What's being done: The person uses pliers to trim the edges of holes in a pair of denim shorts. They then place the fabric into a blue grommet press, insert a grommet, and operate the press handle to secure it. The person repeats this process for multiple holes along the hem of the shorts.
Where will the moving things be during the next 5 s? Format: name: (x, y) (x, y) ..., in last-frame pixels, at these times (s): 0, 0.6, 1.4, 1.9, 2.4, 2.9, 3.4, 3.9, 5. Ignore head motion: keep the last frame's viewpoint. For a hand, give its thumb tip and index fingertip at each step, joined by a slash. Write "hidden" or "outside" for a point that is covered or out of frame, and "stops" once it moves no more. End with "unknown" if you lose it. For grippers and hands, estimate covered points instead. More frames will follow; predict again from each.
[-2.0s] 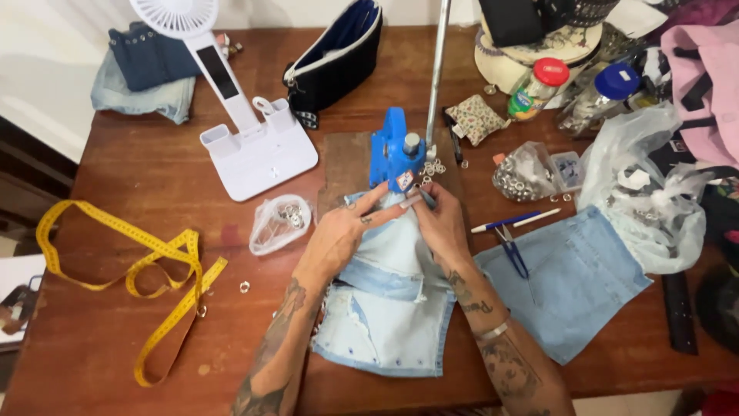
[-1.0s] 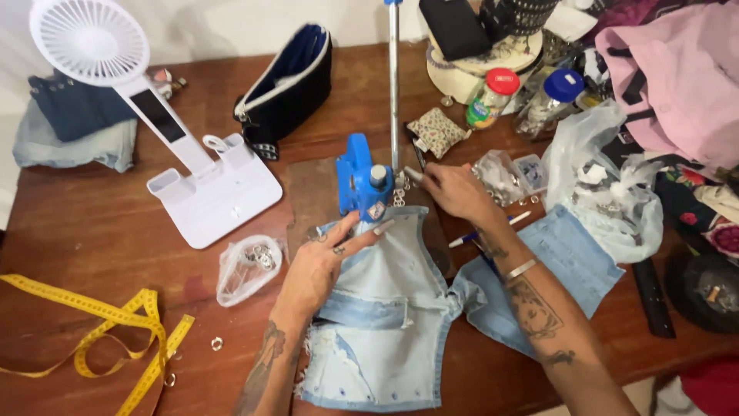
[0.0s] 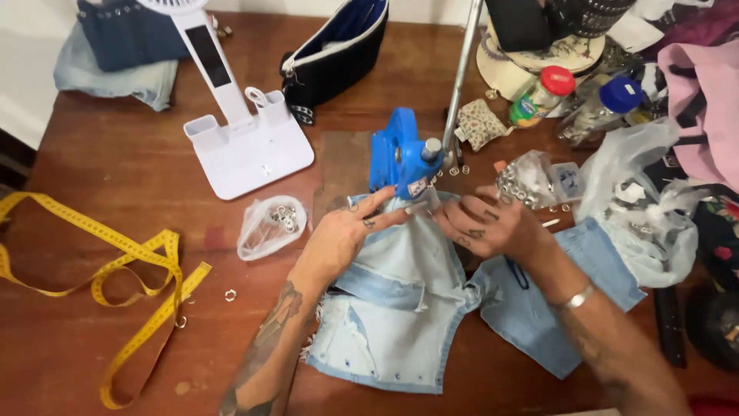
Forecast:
small silver grommet ring: hidden hidden (448, 257) (433, 188) (416, 195) (409, 198) hidden hidden hidden
right hand: (446, 220)/(440, 216) (482, 240)/(485, 251) (468, 258)/(470, 249) (430, 196)/(433, 187) (413, 196)/(417, 183) (411, 200)/(411, 183) (409, 218)/(411, 192) (402, 223)/(401, 194) (416, 241)/(418, 223)

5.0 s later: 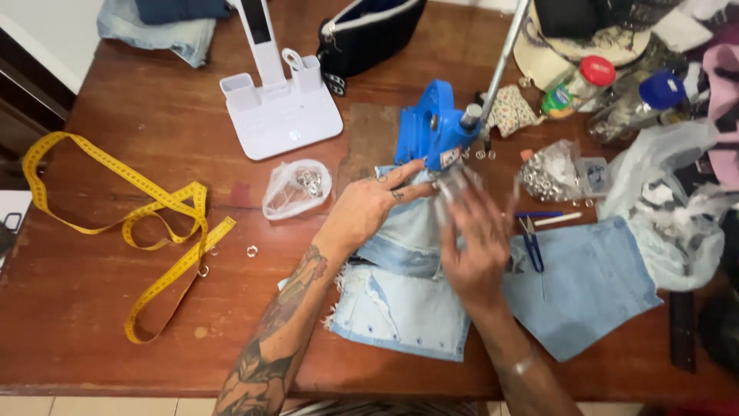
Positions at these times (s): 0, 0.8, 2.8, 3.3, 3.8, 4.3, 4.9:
metal lever handle of the blue grommet press: (508, 49) (508, 49) (548, 79) (437, 206) (474, 207) (471, 218) (489, 218)
right hand: (443, 217)/(447, 200) (414, 217)/(423, 174) (697, 13)/(669, 17) (662, 243)/(586, 295) (473, 303)/(491, 336) (464, 340)/(458, 354) (456, 330)/(477, 352)

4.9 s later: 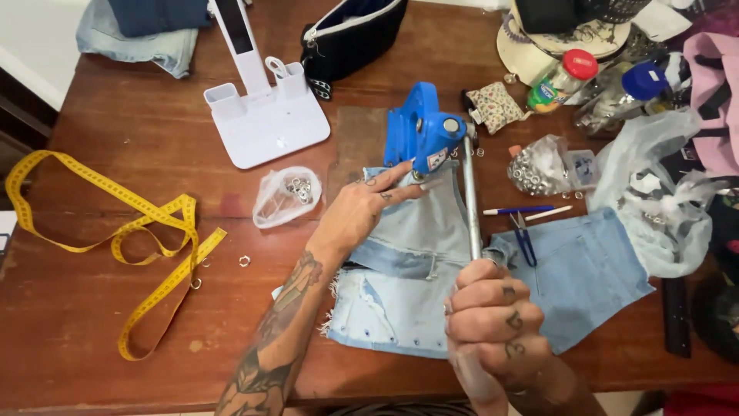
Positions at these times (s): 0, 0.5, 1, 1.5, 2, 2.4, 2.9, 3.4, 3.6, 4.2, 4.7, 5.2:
light blue denim shorts: (418, 261) (416, 256) (422, 264) (425, 258) (427, 254) (425, 265) (428, 315) (424, 321) (413, 315) (413, 316) (428, 320) (422, 321)
metal lever handle of the blue grommet press: (473, 220) (473, 210) (511, 70) (493, 46) (485, 70) stops
small silver grommet ring: hidden hidden hidden hidden hidden (416, 178) (413, 242) (408, 338) (392, 349) (395, 349) hidden hidden
left hand: (384, 197)/(423, 190) (382, 196)/(418, 187) (392, 200)/(422, 197) (384, 190)/(412, 191) (384, 168)/(380, 156) (372, 189)/(366, 178) (409, 293)/(412, 246) (386, 332)/(386, 325) (365, 345)/(364, 340) (372, 351)/(377, 334) (389, 299)/(394, 284) (382, 286)/(385, 282)
right hand: (448, 330)/(470, 350) (461, 349)/(476, 354) (592, 11)/outside (479, 76)/(470, 75) (457, 157)/(457, 156) (455, 182)/(457, 180) (451, 256)/(454, 248) (466, 334)/(462, 330) (455, 352)/(440, 348) (462, 349)/(440, 344) (464, 261)/(464, 278) (459, 267)/(456, 265)

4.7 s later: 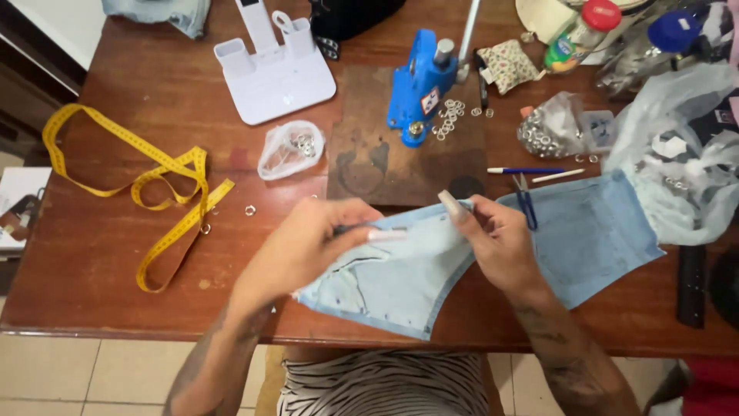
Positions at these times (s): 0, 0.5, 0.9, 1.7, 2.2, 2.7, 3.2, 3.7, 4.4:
light blue denim shorts: (416, 263) (413, 268) (430, 275) (426, 267) (423, 279) (419, 265) (416, 258) (398, 276) (397, 279)
blue-handled snips: (524, 203) (524, 203) (524, 203) (524, 203) (524, 203) (534, 199) (507, 240) (455, 271) (450, 249)
left hand: (376, 237)/(383, 226) (374, 231)/(378, 228) (383, 270)/(387, 259) (374, 245)/(386, 247) (392, 259)/(397, 244) (371, 242)/(381, 227) (367, 238)/(384, 221) (362, 244)/(390, 232) (379, 228)/(405, 236)
right hand: (459, 213)/(458, 231) (455, 222)/(453, 220) (503, 104)/(514, 111) (477, 158)/(478, 142) (444, 225)/(450, 215) (535, 206)/(550, 199) (520, 244)/(508, 229) (447, 281)/(465, 263) (454, 264)/(473, 244)

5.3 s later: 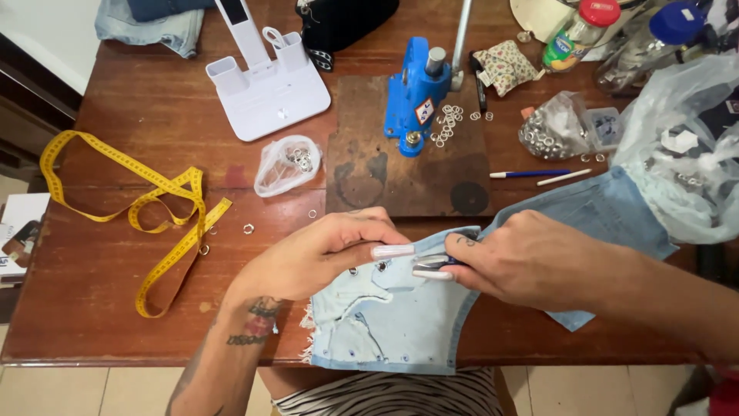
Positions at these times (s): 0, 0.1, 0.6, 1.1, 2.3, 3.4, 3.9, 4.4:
light blue denim shorts: (406, 303) (407, 301) (418, 299) (422, 301) (415, 312) (417, 314) (419, 312) (426, 305)
blue-handled snips: (442, 262) (440, 261) (446, 261) (440, 263) (454, 262) (459, 268) (471, 261) (526, 229)
small silver grommet ring: (381, 266) (381, 263) (384, 261) (387, 263) (388, 269) (392, 271) (398, 265) hidden
left hand: (389, 248)/(414, 254) (390, 249)/(415, 254) (387, 245)/(413, 246) (389, 245)/(417, 246) (393, 254)/(421, 258) (398, 259)/(431, 263) (408, 251)/(433, 259) (383, 256)/(402, 259)
right hand: (453, 275)/(467, 255) (452, 276)/(466, 254) (450, 280)/(465, 264) (447, 278)/(453, 261) (453, 274)/(482, 253) (459, 283)/(503, 272) (468, 278)/(501, 257) (513, 249)/(542, 228)

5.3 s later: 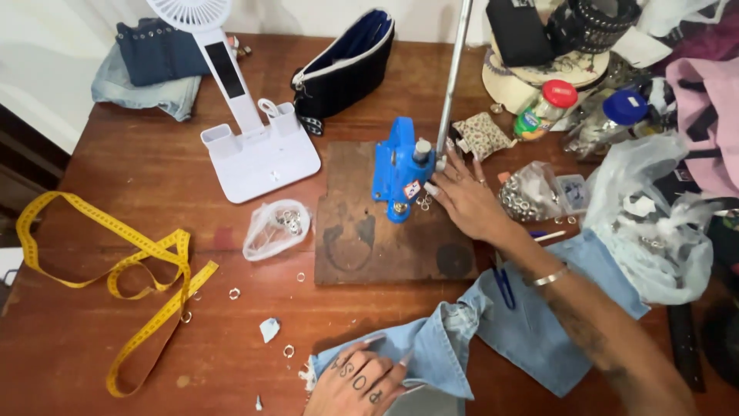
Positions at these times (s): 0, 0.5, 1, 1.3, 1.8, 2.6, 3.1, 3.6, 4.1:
light blue denim shorts: (430, 352) (428, 352) (430, 348) (433, 354) (425, 363) (423, 368) (423, 369) (406, 356) (398, 321)
small silver grommet ring: hidden hidden hidden hidden (413, 254) (428, 224) (392, 196) (397, 215) hidden
left hand: (410, 381)/(404, 362) (407, 382)/(405, 364) (407, 379)/(407, 356) (409, 381)/(405, 360) (410, 389)/(404, 371) (412, 394)/(405, 376) (409, 394)/(403, 375) (388, 277)/(394, 276) (368, 240)/(368, 241)
right hand: (432, 186)/(424, 166) (432, 149)/(417, 119) (439, 151)/(427, 119) (409, 234)/(418, 198) (418, 272)/(437, 244) (428, 232)/(426, 213) (398, 212)/(391, 195) (419, 275)/(411, 269) (420, 225)/(415, 235)

